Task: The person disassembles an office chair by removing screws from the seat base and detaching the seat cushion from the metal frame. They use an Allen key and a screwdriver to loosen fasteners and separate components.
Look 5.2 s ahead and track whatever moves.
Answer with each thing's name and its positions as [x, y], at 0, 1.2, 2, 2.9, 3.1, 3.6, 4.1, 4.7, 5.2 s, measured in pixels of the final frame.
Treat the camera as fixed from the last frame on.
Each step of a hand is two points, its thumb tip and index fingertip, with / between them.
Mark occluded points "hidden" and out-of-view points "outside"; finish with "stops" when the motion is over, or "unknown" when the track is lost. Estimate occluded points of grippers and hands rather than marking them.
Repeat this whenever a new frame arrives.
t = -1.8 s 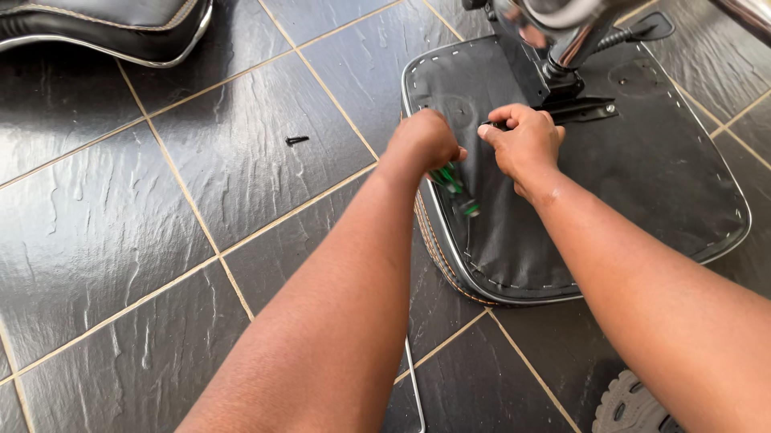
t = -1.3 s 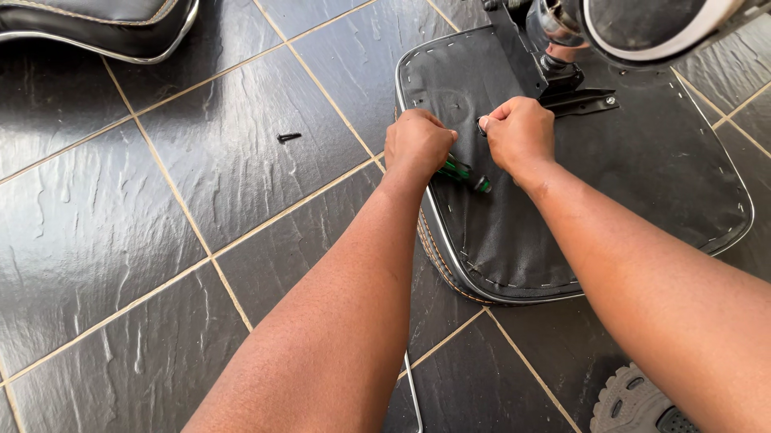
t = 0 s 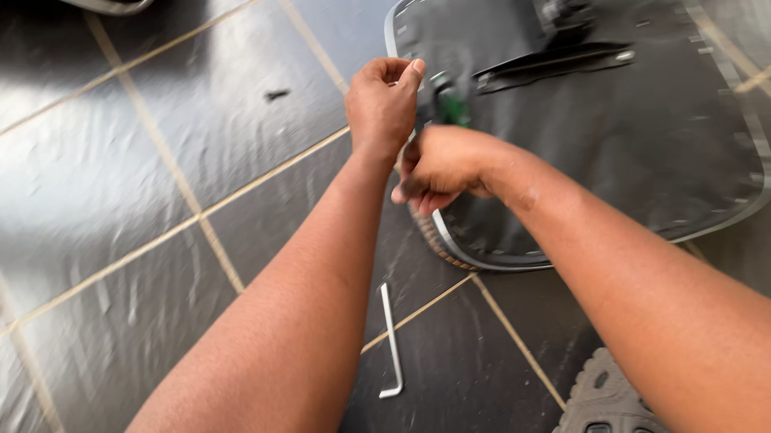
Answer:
silver Allen key: [393, 343] [430, 289] [485, 102] [519, 92] [511, 152] [492, 113] [500, 64] [509, 64] [500, 72]
left hand: [417, 63]/[408, 72] [374, 215]/[385, 225] [433, 87]/[430, 98] [476, 118]/[465, 87] [477, 135]/[467, 101] [468, 127]/[473, 100] [461, 123]/[455, 86] [468, 127]/[460, 116] [472, 127]/[459, 118]
right hand: [399, 198]/[411, 193] [368, 235]/[395, 233] [494, 16]/[463, 53] [507, 28]/[496, 50] [496, 135]/[492, 127] [487, 128]/[485, 129] [501, 52]/[502, 56] [512, 36]/[508, 53] [506, 43]/[500, 58]

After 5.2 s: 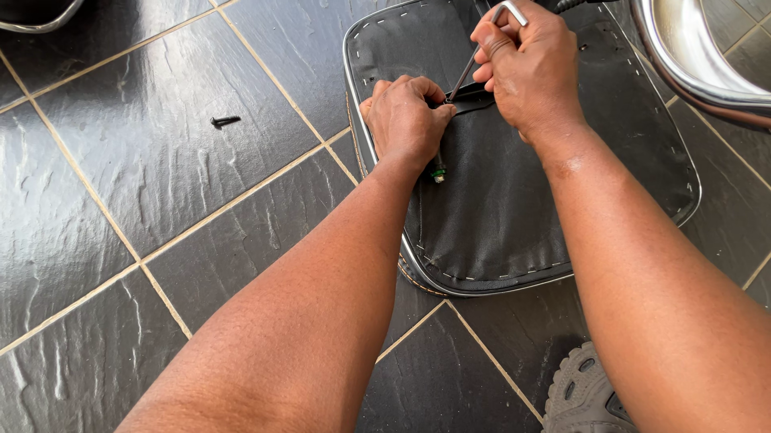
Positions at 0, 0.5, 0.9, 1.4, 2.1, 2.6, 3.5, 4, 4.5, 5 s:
silver Allen key: [476, 54] [470, 55] [471, 51] [471, 55] [473, 54] [478, 64] [498, 59] [510, 56] [504, 62] [493, 51]
left hand: [454, 110]/[442, 103] [450, 111]/[439, 102] [452, 109]/[442, 101] [454, 110]/[442, 102] [461, 101]/[449, 97] [461, 107]/[454, 93] [484, 92]/[480, 79] [473, 102]/[471, 89] stops
right hand: [482, 21]/[478, 37] [476, 25]/[473, 40] [473, 18]/[472, 38] [474, 22]/[477, 42] [494, 1]/[475, 33] outside/[487, 43] [533, 79]/[537, 41] [541, 47]/[534, 13] [537, 53]/[553, 32] [514, 30]/[527, 19]

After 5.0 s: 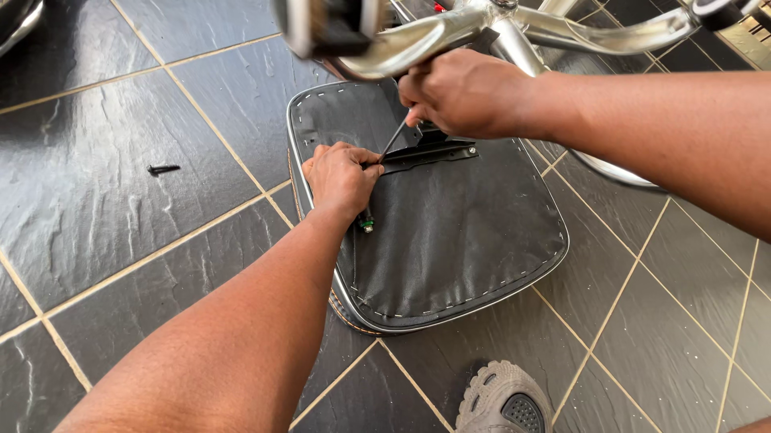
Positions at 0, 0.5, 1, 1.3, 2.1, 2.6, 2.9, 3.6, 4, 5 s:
silver Allen key: [398, 132] [394, 129] [396, 141] [391, 142] [395, 141] [384, 149] [401, 140] [391, 134] [389, 127] [375, 144]
right hand: [411, 118]/[419, 109] [414, 120]/[409, 97] [408, 134]/[419, 114] [403, 121]/[424, 108] [406, 107]/[410, 127] [389, 123]/[415, 130] [392, 98]/[416, 130] [400, 108]/[391, 97] [392, 99]/[427, 101] [382, 131]/[409, 123]

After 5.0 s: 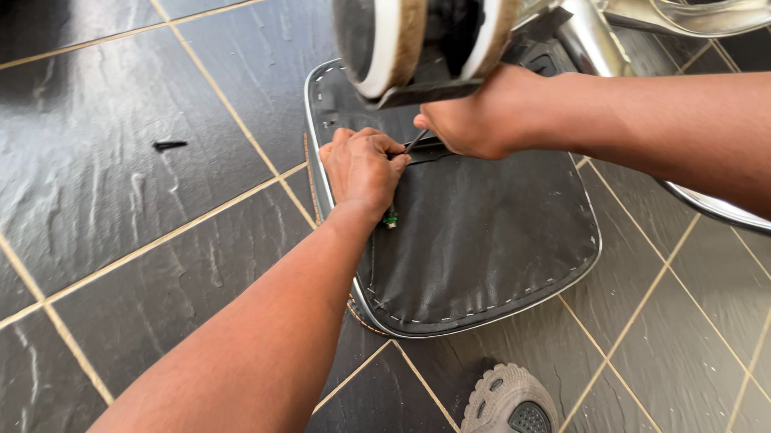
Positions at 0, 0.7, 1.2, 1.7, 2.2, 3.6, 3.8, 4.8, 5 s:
silver Allen key: [417, 138] [422, 143] [427, 144] [405, 151] [402, 136] [401, 146] [402, 144] [402, 149] [408, 144]
left hand: [409, 160]/[403, 152] [406, 167]/[403, 155] [400, 176]/[393, 163] [393, 167]/[391, 158] [394, 166]/[391, 157] [401, 161]/[394, 153] [399, 164]/[394, 155] [407, 161]/[399, 160] [406, 159]/[398, 156]
right hand: [427, 126]/[457, 121] [425, 127]/[422, 107] [425, 119]/[447, 104] [432, 141]/[436, 138] [413, 127]/[410, 123] [414, 132]/[406, 138] [408, 139]/[404, 138] [438, 134]/[425, 136] [431, 138]/[416, 146]

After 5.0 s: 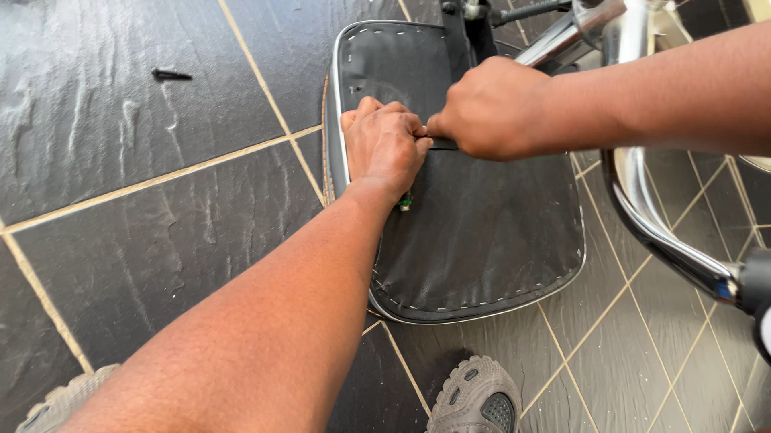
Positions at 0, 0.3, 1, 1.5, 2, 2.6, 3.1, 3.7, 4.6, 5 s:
silver Allen key: [439, 127] [446, 124] [445, 131] [441, 136] [452, 131] [456, 124] [449, 133] [442, 128] stops
right hand: [470, 132]/[447, 134] [450, 114]/[442, 126] [467, 119]/[463, 125] [469, 137]/[486, 124] [466, 123]/[462, 137] [479, 116]/[477, 115] [487, 126]/[489, 123] [472, 130]/[462, 114] [479, 132]/[465, 135] [488, 153]/[475, 129]

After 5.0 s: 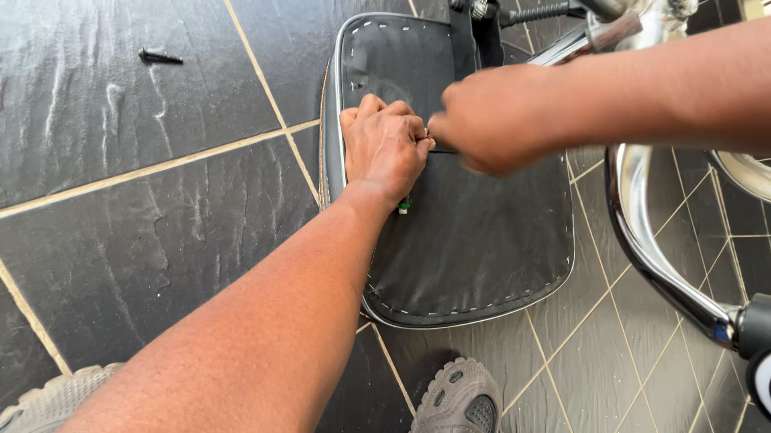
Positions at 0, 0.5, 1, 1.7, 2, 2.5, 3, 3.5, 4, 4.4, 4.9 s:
left hand: [430, 142]/[423, 141] [433, 144]/[429, 140] [432, 142]/[427, 136] [425, 151]/[420, 140] [427, 146]/[422, 140] [430, 145]/[421, 141] [419, 144]/[415, 139] [428, 150]/[422, 143] [418, 156]/[420, 150] [426, 157]/[423, 150] [428, 151]/[429, 146]
right hand: [476, 158]/[465, 132] [456, 140]/[453, 141] [470, 140]/[460, 120] [441, 127]/[439, 132] [466, 137]/[455, 139] [483, 144]/[450, 129] [471, 121]/[469, 117] [470, 138]/[477, 136] [475, 140]/[458, 139] [454, 133]/[447, 128] [497, 145]/[454, 129]

